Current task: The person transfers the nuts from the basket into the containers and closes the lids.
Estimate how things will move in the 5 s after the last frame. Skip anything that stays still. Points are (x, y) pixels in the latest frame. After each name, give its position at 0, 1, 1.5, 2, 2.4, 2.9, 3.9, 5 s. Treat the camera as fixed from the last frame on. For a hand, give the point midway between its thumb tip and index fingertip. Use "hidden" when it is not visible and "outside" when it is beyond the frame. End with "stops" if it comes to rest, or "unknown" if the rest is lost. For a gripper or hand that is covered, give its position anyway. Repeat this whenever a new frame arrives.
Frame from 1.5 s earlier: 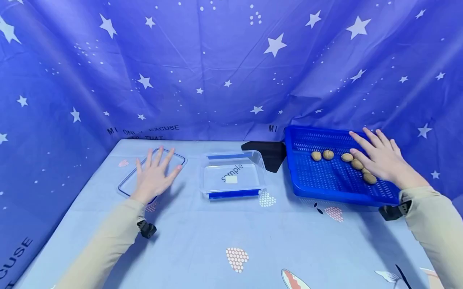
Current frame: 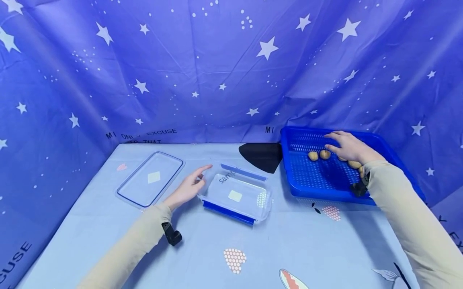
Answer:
clear plastic container with blue clips: (235, 194) (240, 183) stops
tan walnut: (313, 156) (313, 156) (312, 154) (309, 153) (308, 146) (307, 140) (301, 140) (258, 152)
right hand: (329, 142) (316, 147) (316, 154) (313, 154) (312, 146) (311, 139) (305, 139) (262, 152)

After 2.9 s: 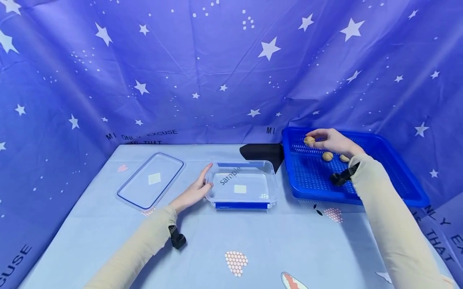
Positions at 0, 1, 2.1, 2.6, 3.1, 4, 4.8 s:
tan walnut: (309, 141) (303, 141) (260, 153) (245, 159) (229, 162) (222, 178) (222, 178)
right hand: (312, 140) (306, 140) (263, 153) (246, 160) (232, 163) (225, 170) (238, 163)

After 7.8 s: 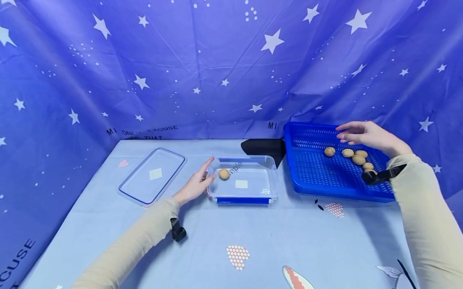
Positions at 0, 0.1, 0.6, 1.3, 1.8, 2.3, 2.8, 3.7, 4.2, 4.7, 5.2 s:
tan walnut: (330, 151) (330, 151) (330, 151) (329, 152) (325, 155) (317, 146) (316, 137) (294, 146) (274, 151) (251, 150) (234, 158)
right hand: (344, 133) (345, 134) (334, 139) (334, 146) (329, 155) (320, 147) (319, 135) (297, 145) (277, 151) (253, 150) (234, 159)

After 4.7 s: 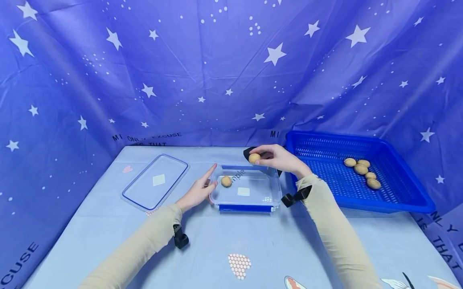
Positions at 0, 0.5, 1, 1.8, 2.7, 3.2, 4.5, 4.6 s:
tan walnut: (254, 158) (236, 165) (227, 182) (221, 194) stops
right hand: (255, 158) (237, 167) (229, 181) (240, 179) (272, 178) (295, 171) (346, 176) (350, 177)

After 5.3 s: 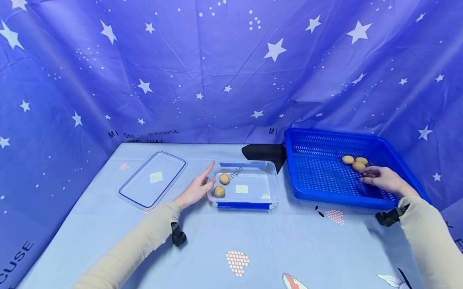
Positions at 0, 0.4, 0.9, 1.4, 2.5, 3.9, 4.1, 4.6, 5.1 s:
tan walnut: hidden (366, 184) (358, 185) (353, 179) (325, 172) (287, 170) (278, 171) (261, 176) (246, 186)
right hand: (366, 176) (366, 181) (361, 185) (356, 178) (328, 171) (287, 171) (278, 172) (261, 177) (246, 187)

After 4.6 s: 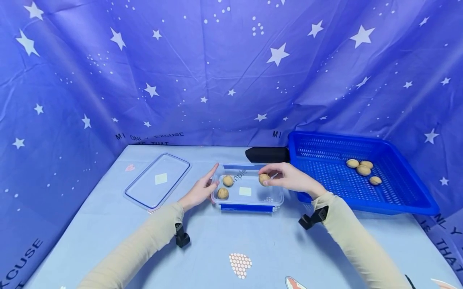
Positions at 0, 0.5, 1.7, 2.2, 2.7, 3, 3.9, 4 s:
tan walnut: (264, 178) (249, 188) (236, 199) stops
right hand: (264, 180) (249, 190) (252, 192) (269, 193) (289, 186) (302, 185) (340, 182) (345, 182)

